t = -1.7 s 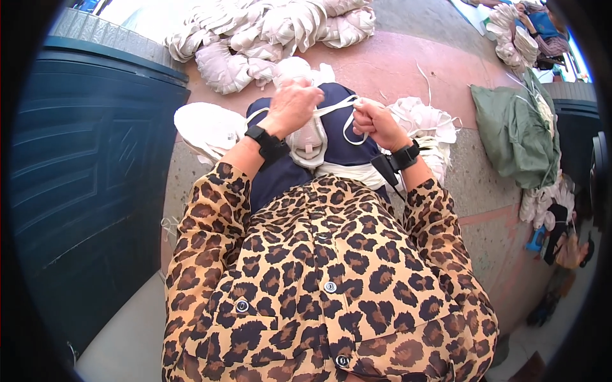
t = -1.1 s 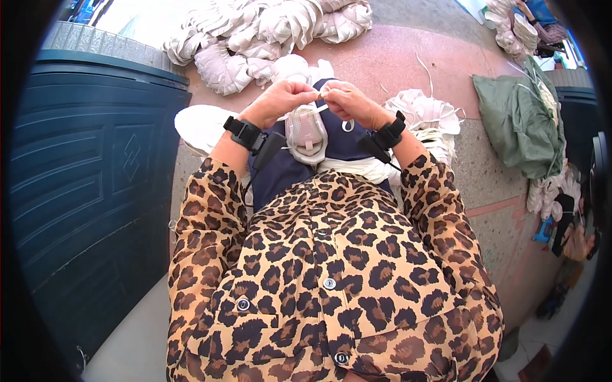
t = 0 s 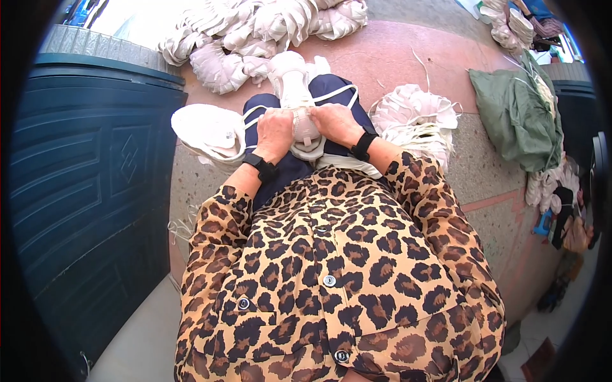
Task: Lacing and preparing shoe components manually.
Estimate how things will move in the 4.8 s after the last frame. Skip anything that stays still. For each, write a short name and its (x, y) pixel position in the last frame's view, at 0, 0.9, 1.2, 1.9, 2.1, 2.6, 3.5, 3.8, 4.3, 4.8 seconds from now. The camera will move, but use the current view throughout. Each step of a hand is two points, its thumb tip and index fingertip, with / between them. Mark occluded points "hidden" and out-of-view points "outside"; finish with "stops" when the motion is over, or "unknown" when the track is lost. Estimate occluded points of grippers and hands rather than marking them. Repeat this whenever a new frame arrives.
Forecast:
white flat shoelace: (314, 100) (312, 99) (311, 101) (314, 100) (313, 99) (306, 95) (302, 105) (302, 104) (296, 107) (298, 111)
left hand: (290, 120)/(288, 120) (301, 115)/(300, 116) (298, 118)/(295, 116) (309, 102)/(305, 102) (321, 72)/(320, 76) (310, 59)/(310, 64) (283, 116)/(280, 94) (286, 116)/(281, 94) (291, 114)/(280, 96) (144, 169)/(145, 161)
right hand: (317, 118)/(319, 119) (318, 118)/(318, 117) (316, 115)/(318, 113) (326, 92)/(325, 92) (331, 96)/(329, 96) (317, 114)/(316, 114) (309, 113)/(309, 118) (307, 113)/(309, 118) (302, 115)/(305, 112) (371, 59)/(360, 59)

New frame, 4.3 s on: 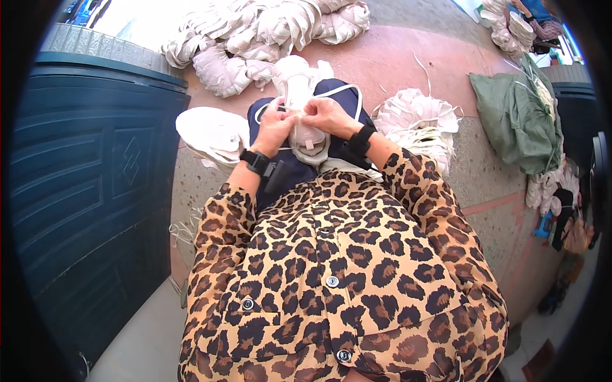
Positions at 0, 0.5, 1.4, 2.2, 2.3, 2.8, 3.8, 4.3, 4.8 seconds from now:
left hand: (295, 118)/(284, 100) (147, 170)/(147, 162) (277, 95)/(274, 115) (289, 118)/(285, 112) (290, 120)/(284, 115) (289, 120)/(286, 122) (285, 135)/(283, 132) (290, 127)/(289, 140) (291, 134)/(288, 135)
right hand: (305, 118)/(308, 115) (375, 63)/(364, 63) (411, 83)/(405, 77) (410, 78)/(411, 68) (337, 109)/(332, 102) (315, 110)/(309, 106) (323, 93)/(322, 90) (321, 115)/(318, 110) (312, 107)/(314, 106)

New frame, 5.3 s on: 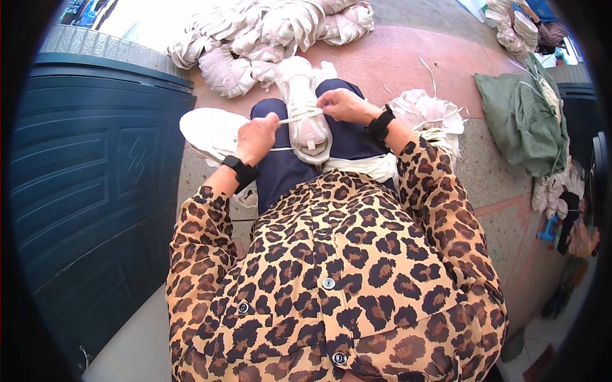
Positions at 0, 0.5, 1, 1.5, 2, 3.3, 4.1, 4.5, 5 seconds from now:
left hand: (280, 125)/(275, 126) (252, 126)/(257, 127) (169, 105)/(185, 98) (246, 114)/(250, 115) (284, 132)/(284, 132) (299, 130)/(287, 129) (288, 120)/(288, 103) (290, 122)/(288, 120) (290, 121)/(287, 122)
right hand: (325, 112)/(320, 110) (373, 76)/(363, 72) (461, 70)/(453, 62) (335, 119)/(336, 121) (332, 119)/(334, 120) (324, 121)/(332, 119) (327, 90)/(322, 89) (409, 36)/(396, 43) (305, 128)/(309, 129)

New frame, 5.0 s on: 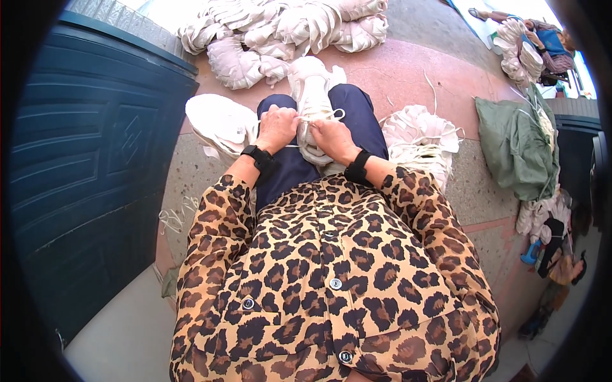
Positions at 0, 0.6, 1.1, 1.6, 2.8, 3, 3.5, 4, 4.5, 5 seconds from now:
white flat shoelace: (316, 115) (317, 113) (315, 113) (327, 116) (333, 114) (342, 112) (322, 113) (318, 116) stops
left hand: (298, 120)/(294, 120) (299, 119)/(294, 121) (295, 117)/(290, 118) (294, 112)/(298, 108) (337, 96)/(336, 88) (305, 87)/(307, 91) (296, 104)/(302, 113) (198, 67)/(209, 70) (287, 134)/(288, 137) (292, 125)/(291, 127)
right hand: (313, 128)/(316, 130) (308, 124)/(312, 125) (306, 126)/(306, 125) (445, 127)/(445, 137) (452, 96)/(447, 117) (474, 92)/(466, 115) (429, 26)/(415, 19) (344, 130)/(346, 132) (332, 129)/(333, 129) (336, 126)/(341, 125)

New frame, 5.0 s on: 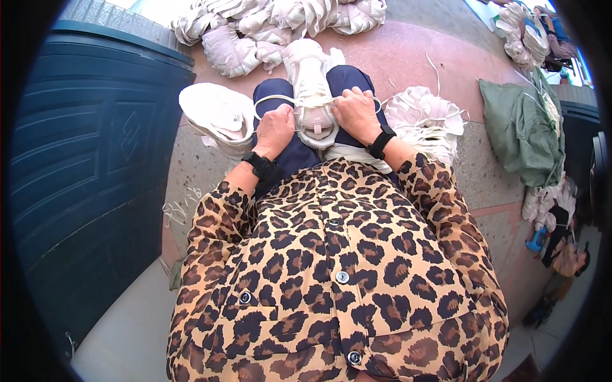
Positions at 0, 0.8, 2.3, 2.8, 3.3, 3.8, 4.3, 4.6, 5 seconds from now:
white and pink shoe upper: (216, 110) (216, 110) (216, 110) (218, 121) (183, 97) (214, 89) (249, 87) (250, 89) (345, 91)
white and pink shoe upper: hidden hidden hidden hidden hidden (193, 117) (213, 125) (204, 133) (222, 103)
white flat shoelace: hidden hidden hidden hidden (409, 66) (355, 118) (360, 118) (371, 121) (398, 123)
left hand: (290, 111)/(290, 112) (296, 114)/(297, 112) (217, 80)/(210, 70) (186, 123)/(180, 124) (171, 89)/(162, 74) (232, 77)/(220, 56) (245, 129)/(242, 114) (239, 126)/(236, 120) (252, 114)/(242, 102)
right hand: (336, 110)/(341, 109) (342, 103)/(344, 104) (357, 95)/(359, 97) (371, 155)/(376, 150) (422, 79)/(408, 62) (239, 131)/(241, 119) (260, 124)/(262, 122) (259, 128)/(261, 126) (350, 105)/(339, 116)

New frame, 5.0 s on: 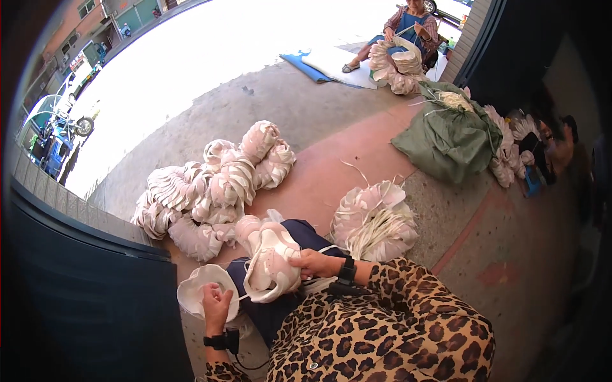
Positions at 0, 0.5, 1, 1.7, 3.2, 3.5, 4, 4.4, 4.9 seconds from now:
white and pink shoe upper: (206, 291) (226, 325) stops
white flat shoelace: (327, 249) (307, 264) (307, 249) (312, 270) (296, 260) (312, 278) (300, 230) (295, 233) (294, 234)
left hand: (230, 292)/(220, 286) (287, 300)/(280, 289) (293, 297)/(292, 293) (291, 297)/(284, 289) (283, 280)/(282, 278) (295, 271)/(292, 269) (285, 280)/(276, 261) (286, 279)/(280, 263) (294, 274)/(283, 261)
right hand: (287, 259)/(285, 269) (287, 237)/(288, 249) (298, 268)/(302, 261) (307, 274)/(302, 278) (294, 269)/(295, 261) (298, 261)/(295, 256) (297, 250)/(291, 244) (296, 268)/(293, 259) (295, 263)/(297, 259)

